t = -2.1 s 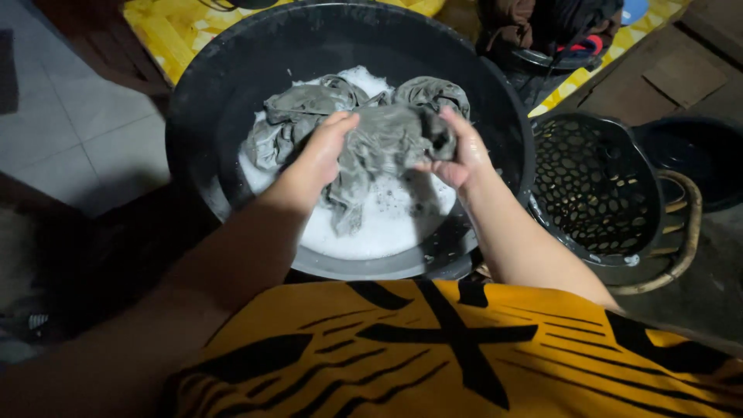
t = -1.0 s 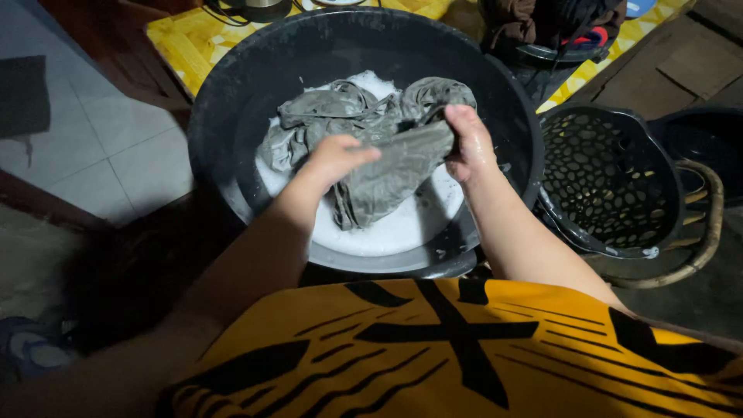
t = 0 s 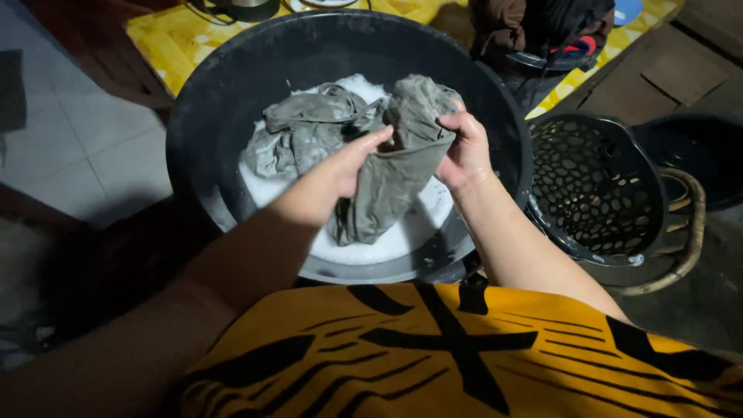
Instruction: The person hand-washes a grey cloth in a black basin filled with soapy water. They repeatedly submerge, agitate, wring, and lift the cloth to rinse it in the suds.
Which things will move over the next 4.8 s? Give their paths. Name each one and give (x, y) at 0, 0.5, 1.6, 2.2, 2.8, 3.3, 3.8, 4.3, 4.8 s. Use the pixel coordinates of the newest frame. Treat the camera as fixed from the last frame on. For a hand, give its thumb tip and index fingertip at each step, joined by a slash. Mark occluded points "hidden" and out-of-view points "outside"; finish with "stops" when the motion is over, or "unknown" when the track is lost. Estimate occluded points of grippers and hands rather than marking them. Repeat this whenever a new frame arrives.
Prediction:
grey cloth: (371, 151) (377, 161) (352, 149) (365, 143) (418, 137) (427, 127) (357, 139) (364, 134) (348, 150)
left hand: (391, 130)/(404, 151) (393, 119)/(396, 119) (370, 183)/(356, 174) (440, 146)/(432, 142) (391, 130)/(391, 141) (410, 123)/(414, 131) (430, 111)/(417, 117) (361, 119)/(390, 135) (360, 146)/(377, 147)
right hand: (444, 119)/(434, 94) (435, 120)/(428, 115) (417, 171)/(421, 173) (425, 131)/(412, 137) (553, 61)/(523, 51) (547, 65)/(524, 61) (444, 109)/(426, 116) (478, 63)/(435, 74) (406, 134)/(403, 126)

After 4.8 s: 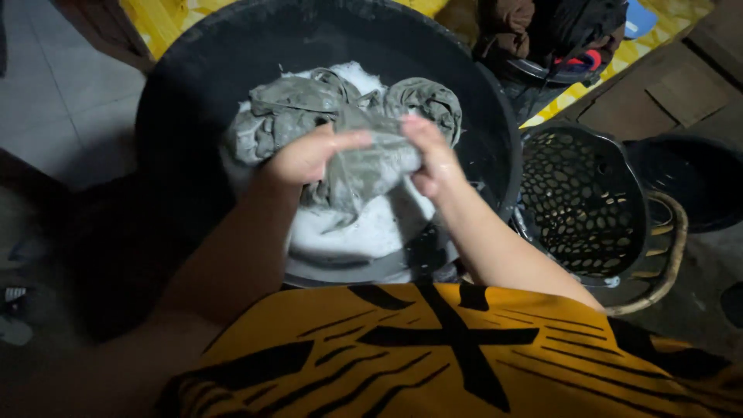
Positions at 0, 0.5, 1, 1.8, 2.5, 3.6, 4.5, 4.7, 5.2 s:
grey cloth: (348, 137) (349, 123) (366, 137) (350, 125) (402, 130) (358, 129) (360, 130) (357, 163) (361, 168)
left hand: (362, 134)/(378, 136) (422, 134)/(413, 135) (367, 107)/(366, 126) (414, 127)/(408, 127) (320, 71)/(320, 96) (319, 130)/(303, 88) (216, 50)/(217, 45) (276, 106)/(253, 90) (318, 128)/(312, 124)
right hand: (408, 126)/(406, 119) (426, 137)/(401, 122) (456, 102)/(439, 100) (467, 108)/(436, 101) (524, 78)/(508, 81) (418, 169)/(419, 154) (510, 117)/(506, 112) (485, 145)/(481, 147) (449, 158)/(448, 156)

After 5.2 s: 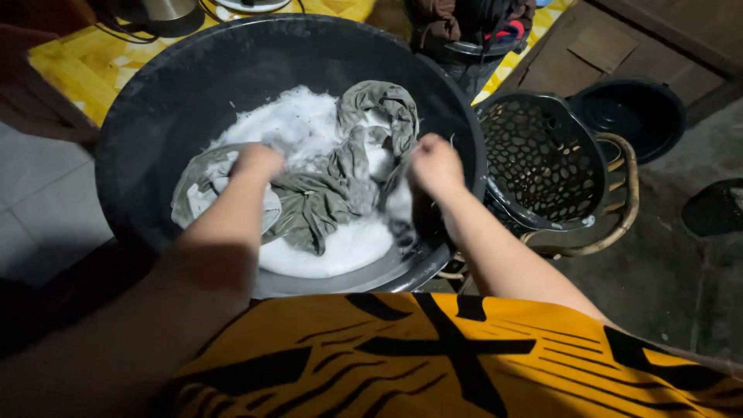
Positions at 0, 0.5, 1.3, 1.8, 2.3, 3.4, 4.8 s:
grey cloth: (331, 183) (316, 162) (327, 64) (301, 159) (288, 118) (335, 135) (349, 132)
left hand: (281, 154)/(275, 151) (178, 117)/(251, 93) outside (182, 104)/(224, 92) (107, 91)/(158, 60) (277, 199)/(266, 179) (371, 109)/(358, 108)
right hand: (412, 157)/(412, 154) (387, 142)/(385, 138) outside (375, 158)/(376, 150) (414, 85)/(416, 86) (362, 209)/(348, 189) (385, 103)/(355, 110)

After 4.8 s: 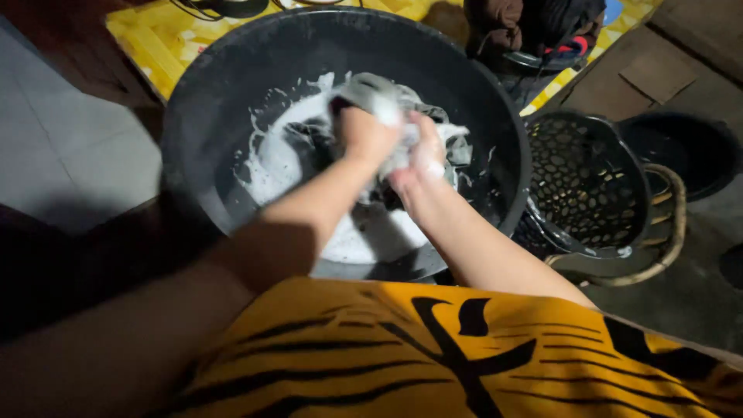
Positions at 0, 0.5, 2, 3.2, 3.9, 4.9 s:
grey cloth: (383, 134) (392, 129) (382, 155) (366, 170) (399, 159) (358, 172)
left hand: (408, 113)/(394, 111) (408, 133)/(381, 128) (259, 68)/(334, 81) (260, 91)/(312, 96) (388, 158)/(375, 106) (374, 121)/(370, 122)
right hand: (422, 108)/(391, 113) (415, 109)/(393, 113) (474, 83)/(470, 66) (426, 179)/(424, 182) (453, 68)/(447, 79) (398, 127)/(391, 128)

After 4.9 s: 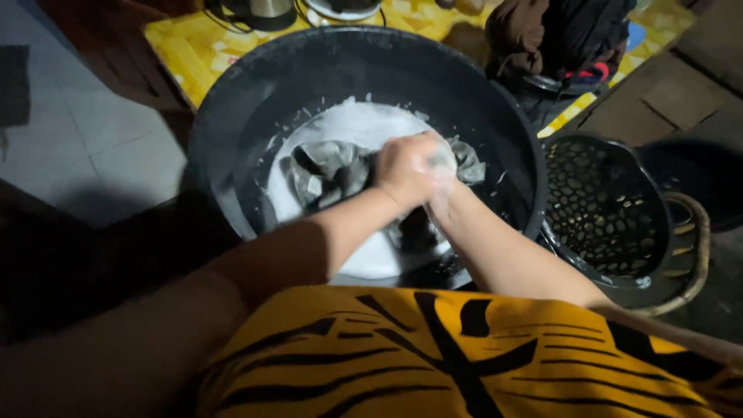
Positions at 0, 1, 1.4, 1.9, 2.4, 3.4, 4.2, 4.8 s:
grey cloth: (366, 174) (365, 176) (352, 171) (348, 178) (349, 179) (352, 145) (344, 171) (342, 177)
left hand: (384, 124)/(380, 124) (340, 134)/(322, 126) (277, 83)/(276, 102) (254, 85)/(256, 100) (249, 80)/(252, 102) (244, 83)/(253, 105) (207, 89)/(223, 97) (243, 78)/(254, 98)
right hand: (409, 131)/(402, 132) (436, 155)/(436, 148) (402, 219)/(398, 217) (414, 207)/(401, 186) (453, 230)/(455, 223) (468, 129)/(479, 117) (462, 171)/(460, 159) (409, 180)/(416, 166)

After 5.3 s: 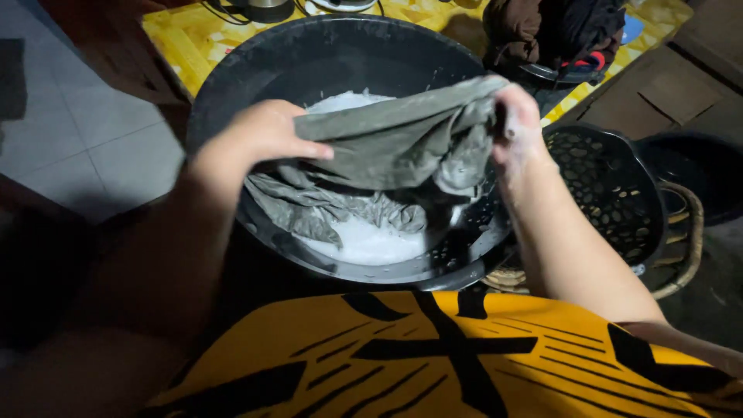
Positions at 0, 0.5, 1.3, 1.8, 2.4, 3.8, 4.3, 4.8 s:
grey cloth: (383, 157) (385, 167) (360, 177) (379, 133) (352, 179) (345, 157) (349, 158) (352, 159)
left hand: (326, 133)/(318, 117) (431, 129)/(419, 116) (422, 140)/(416, 142) (319, 71)/(323, 90) (310, 102)/(304, 82) (306, 101)/(323, 94) (317, 106)/(334, 101) (315, 107)/(334, 102)
right hand: (488, 88)/(473, 89) (444, 111)/(421, 111) (416, 110)/(407, 118) (462, 70)/(444, 74) (446, 170)/(450, 164) (388, 155)/(376, 175) (390, 151)/(379, 159) (423, 142)/(422, 145)

